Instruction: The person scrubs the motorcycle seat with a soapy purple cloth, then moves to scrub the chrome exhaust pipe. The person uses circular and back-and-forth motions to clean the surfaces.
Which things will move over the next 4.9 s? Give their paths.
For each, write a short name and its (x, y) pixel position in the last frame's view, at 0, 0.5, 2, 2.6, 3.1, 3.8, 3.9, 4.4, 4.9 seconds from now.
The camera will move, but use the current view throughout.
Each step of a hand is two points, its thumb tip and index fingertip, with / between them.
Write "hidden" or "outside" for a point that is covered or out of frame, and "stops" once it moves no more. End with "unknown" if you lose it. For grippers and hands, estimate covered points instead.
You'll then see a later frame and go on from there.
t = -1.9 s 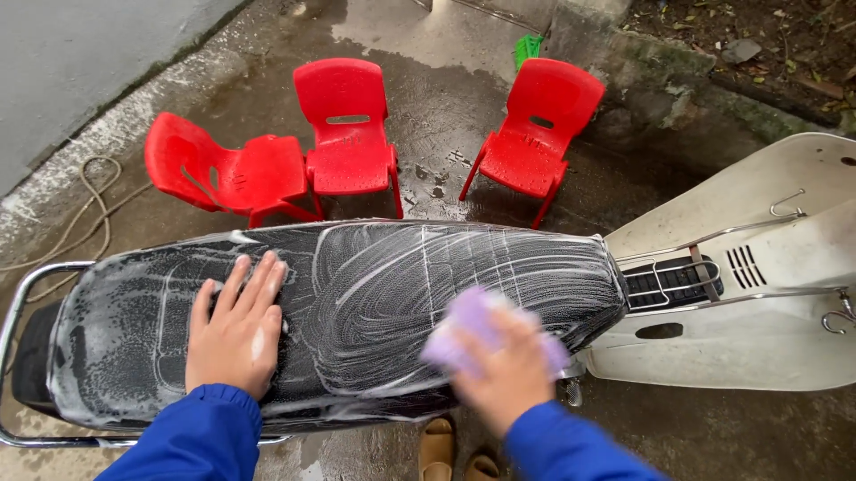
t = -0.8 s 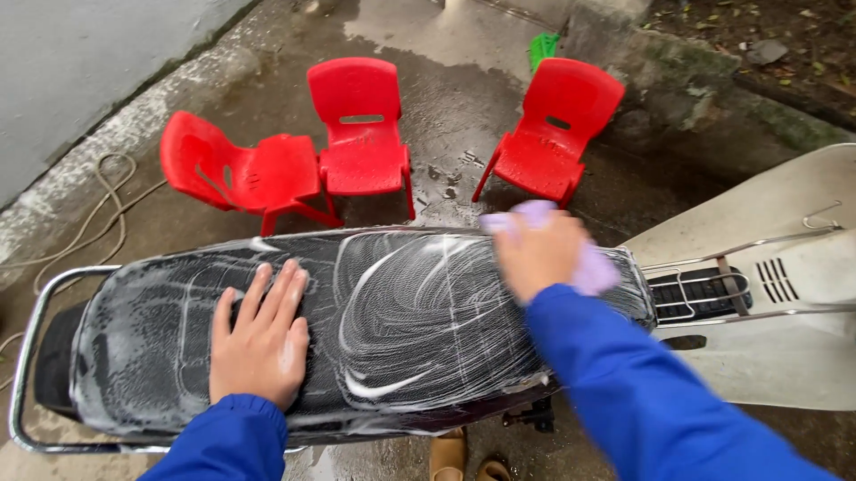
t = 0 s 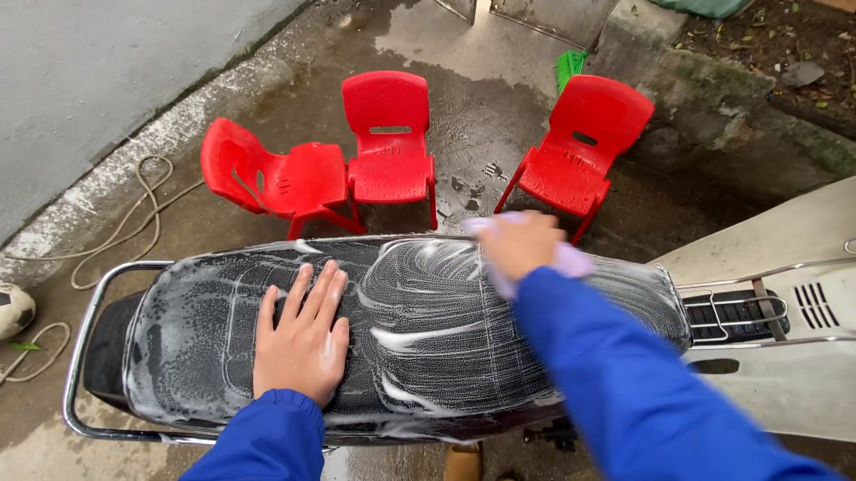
purple cloth: (528, 254) (649, 282) (610, 308) (478, 386) (450, 307) (497, 330) (521, 364) (476, 262) (557, 276)
right hand: (477, 220)/(504, 230) (630, 271)/(635, 255) (591, 319)/(600, 297) (449, 424)/(438, 395) (401, 315)/(420, 267) (455, 346)/(458, 300) (488, 397)/(482, 360) (415, 250)/(438, 235) (507, 271)/(517, 247)

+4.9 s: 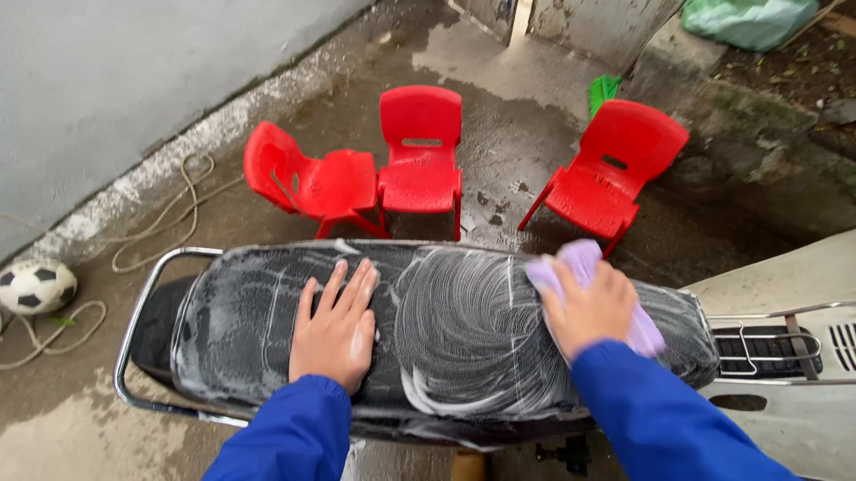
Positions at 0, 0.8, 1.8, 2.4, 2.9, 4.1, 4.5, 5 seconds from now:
purple cloth: (591, 294) (490, 300) (346, 321) (263, 345) (304, 337) (322, 337) (316, 335) (310, 333)
left hand: (368, 315)/(376, 271) (379, 311)/(383, 270) (227, 335)/(248, 296) (235, 305)/(272, 277) (267, 276)/(316, 267) (306, 272)/(347, 275) stops
right hand: (541, 285)/(553, 262) (442, 296)/(456, 272) (313, 291)/(346, 270) (241, 330)/(272, 302) (289, 296)/(325, 295) (302, 299)/(335, 298) stops

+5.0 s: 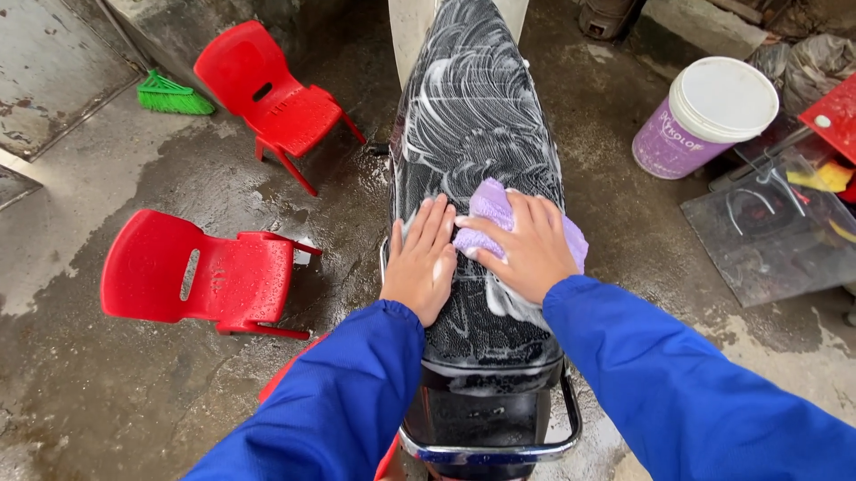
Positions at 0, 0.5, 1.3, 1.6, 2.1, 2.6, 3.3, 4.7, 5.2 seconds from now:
purple cloth: (511, 230) (512, 232) (519, 278) (521, 253) (524, 259) (528, 257) (511, 245) (518, 241) (529, 237)
left hand: (449, 250)/(453, 208) (449, 251)/(454, 210) (452, 252)/(456, 207) (451, 253)/(455, 212) (482, 292)/(457, 255) (494, 298)/(463, 265) (518, 295)/(463, 287) (522, 292)/(471, 280) (518, 288)/(474, 279)
right hand: (473, 252)/(467, 221) (471, 251)/(469, 223) (483, 306)/(479, 273) (480, 279)/(477, 249) (485, 279)/(484, 250) (488, 277)/(489, 249) (499, 276)/(477, 255) (503, 273)/(486, 252) (515, 272)/(496, 251)

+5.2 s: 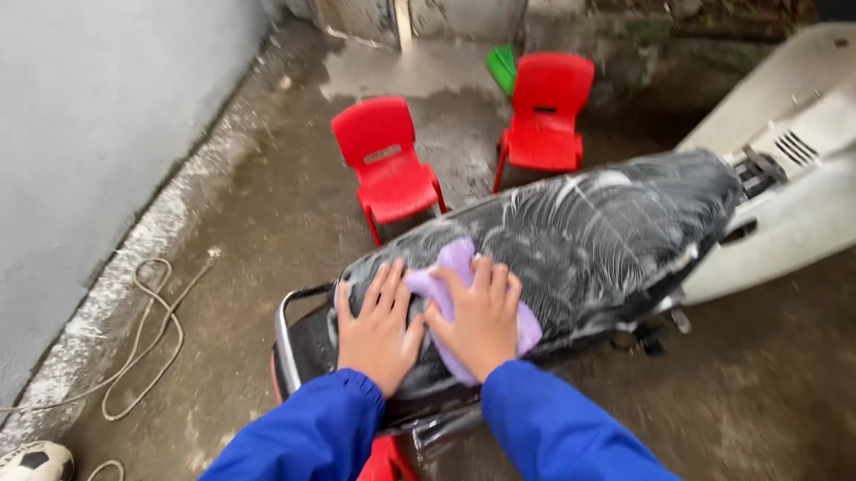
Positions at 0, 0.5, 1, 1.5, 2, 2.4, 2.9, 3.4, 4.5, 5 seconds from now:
purple cloth: (468, 307) (470, 302) (468, 303) (462, 284) (595, 219) (599, 212) (595, 218) (625, 252) (707, 214) (710, 204)
left hand: (420, 318)/(409, 277) (419, 305)/(411, 268) (419, 303)/(408, 272) (424, 306)/(403, 276) (424, 299)/(406, 259) (429, 301)/(409, 262) (429, 301)/(410, 261) (451, 299)/(427, 266) (515, 273)/(502, 236) (518, 273)/(503, 235)
right hand: (431, 308)/(438, 281) (434, 310)/(444, 281) (435, 311)/(441, 280) (436, 290)/(431, 262) (577, 217)/(580, 191) (569, 211)/(575, 183) (571, 214)/(575, 192) (603, 269)/(581, 250) (703, 247)/(677, 222) (702, 233)/(675, 208)

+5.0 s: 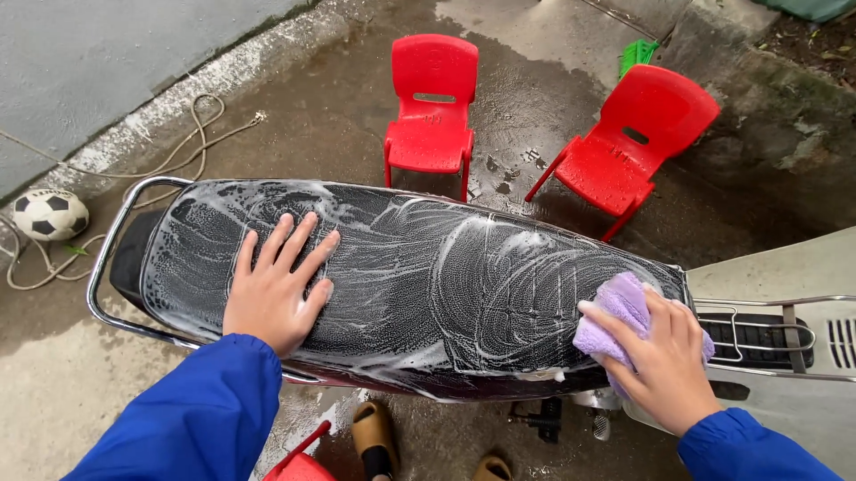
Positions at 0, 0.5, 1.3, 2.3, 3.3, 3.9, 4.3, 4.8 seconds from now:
purple cloth: (631, 329) (633, 323) (542, 254) (503, 318) (641, 315) (527, 346) (511, 302) (372, 457)
left hand: (329, 280)/(337, 234) (321, 276)/(330, 229) (325, 278)/(334, 232) (323, 276)/(330, 228) (323, 276)/(330, 229) (320, 274)/(325, 226) (317, 277)/(321, 230) (233, 441)/(255, 402)
right hand: (602, 354)/(587, 309) (602, 350)/(586, 304) (483, 252)/(485, 214) (468, 359)/(444, 318) (603, 335)/(603, 284) (486, 376)/(467, 325) (464, 296)/(468, 256) (356, 457)/(369, 417)

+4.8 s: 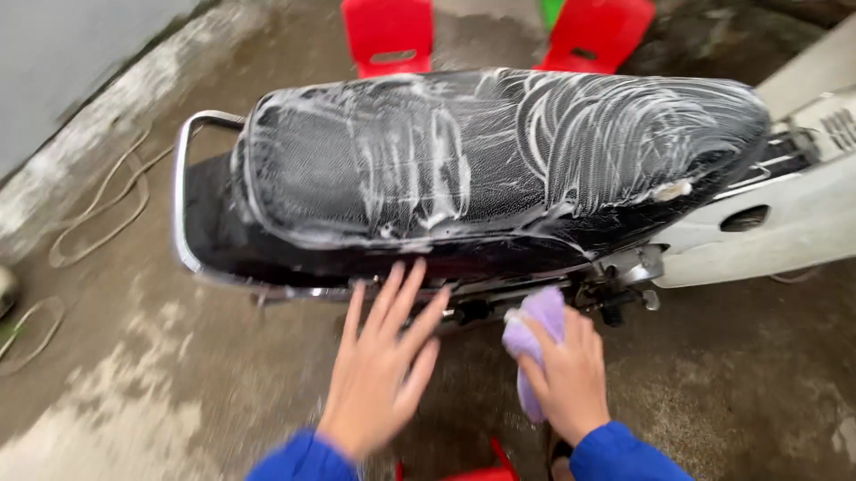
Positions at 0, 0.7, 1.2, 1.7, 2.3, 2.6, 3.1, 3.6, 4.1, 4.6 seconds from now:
purple cloth: (538, 345) (440, 337) (409, 354) (414, 350) (388, 360) (461, 343) (442, 337) (415, 345) (417, 342) (407, 342)
left hand: (436, 343)/(451, 289) (393, 369)/(387, 341) (381, 364)/(380, 338) (377, 362)/(370, 342) (372, 368)/(364, 350) (373, 360)/(366, 344) (371, 365)/(368, 348) stops
right hand: (520, 353)/(516, 312) (434, 356)/(425, 338) (387, 364)/(389, 350) (400, 356)/(398, 338) (375, 381)/(374, 363) (445, 343)/(455, 330) (428, 344)/(432, 331) (398, 359)/(405, 347) (396, 358)/(403, 340) (391, 356)/(396, 335)

